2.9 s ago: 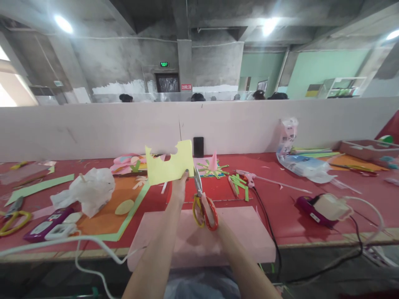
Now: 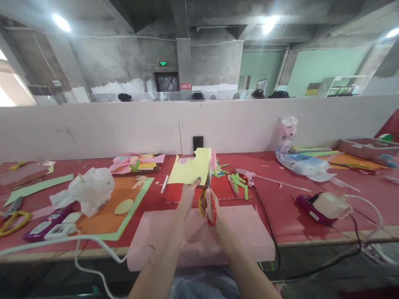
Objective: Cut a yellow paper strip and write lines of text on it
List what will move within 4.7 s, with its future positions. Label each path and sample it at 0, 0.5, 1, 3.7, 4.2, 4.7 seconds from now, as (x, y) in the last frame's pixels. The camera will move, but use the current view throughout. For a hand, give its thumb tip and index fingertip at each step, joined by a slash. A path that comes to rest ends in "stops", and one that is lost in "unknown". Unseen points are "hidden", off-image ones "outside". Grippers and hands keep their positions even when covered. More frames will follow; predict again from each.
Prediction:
yellow paper sheet: (190, 169) (190, 169) (190, 168) (192, 178) (193, 178) (190, 177)
left hand: (202, 178)/(201, 176) (200, 178)/(199, 173) (200, 178)/(199, 175) (204, 188)/(201, 183) stops

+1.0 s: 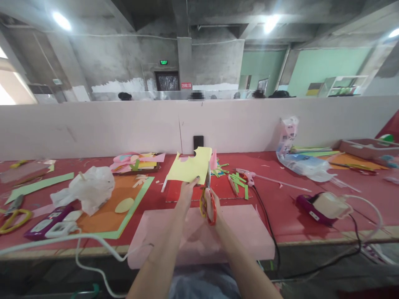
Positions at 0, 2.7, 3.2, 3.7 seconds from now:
yellow paper sheet: (190, 168) (193, 177) (194, 178) (191, 177)
left hand: (201, 177)/(199, 175) (204, 188)/(202, 182) stops

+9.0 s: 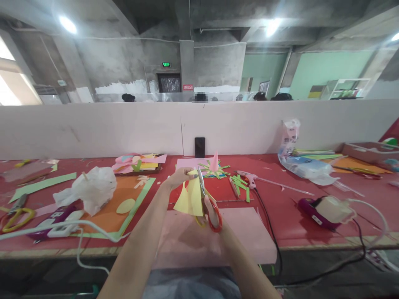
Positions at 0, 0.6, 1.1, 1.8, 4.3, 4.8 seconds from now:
yellow paper sheet: (190, 198) (190, 198) (190, 197) (189, 194) (164, 173) (150, 184)
yellow paper strip: hidden hidden hidden hidden (173, 164) (167, 181)
left hand: (198, 177)/(196, 177) (197, 177)/(194, 178) (197, 177)/(194, 177) (194, 171)/(192, 173) (176, 182)/(179, 176) (169, 187)/(169, 184)

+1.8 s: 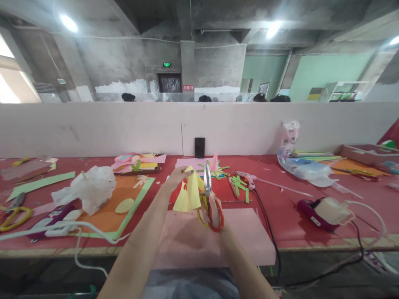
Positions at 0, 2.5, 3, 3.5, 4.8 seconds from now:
yellow paper sheet: (188, 194) (164, 173) (150, 184) stops
red and yellow scissors: (209, 199) hidden hidden hidden (215, 191)
yellow paper strip: hidden (173, 164) (167, 181) (171, 181) hidden
left hand: (194, 171)/(192, 173) (176, 182)/(179, 176) (169, 187)/(169, 184) (171, 187)/(171, 187) (173, 189)/(174, 184)

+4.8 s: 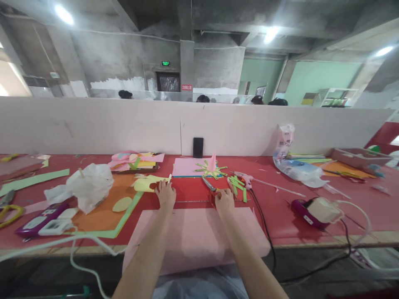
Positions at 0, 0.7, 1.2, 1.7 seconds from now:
yellow paper strip: hidden hidden (187, 175) (194, 190)
left hand: (172, 188)/(172, 183) (172, 186)/(170, 180) (183, 180)/(186, 175) (177, 178)/(181, 186)
right hand: (219, 194)/(217, 193) (219, 195)/(216, 194) (215, 192)/(213, 187) (221, 178)/(219, 177)

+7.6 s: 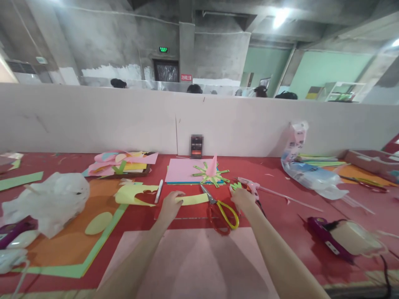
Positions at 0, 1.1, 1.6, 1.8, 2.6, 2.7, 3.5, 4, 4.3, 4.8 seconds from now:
white marker pen: (159, 191) (159, 191) (159, 191) (159, 191) (159, 191) (157, 192) (159, 190) (144, 194) stops
left hand: (180, 201)/(185, 196) (168, 200)/(171, 194) (167, 200)/(170, 195) (167, 201)/(170, 195) (161, 200)/(162, 194) (157, 200)/(156, 195) (154, 198)/(153, 199) (143, 199)/(141, 201) (143, 201)/(140, 202) (169, 197)/(171, 196)
right hand: (235, 197)/(235, 196) (218, 202)/(215, 198) (217, 207)/(213, 204) (217, 207)/(213, 204) (214, 208)/(213, 204) (215, 208)/(213, 204) (214, 207)/(212, 204) (215, 208)/(212, 204) (215, 208)/(212, 204) (215, 211)/(212, 205)

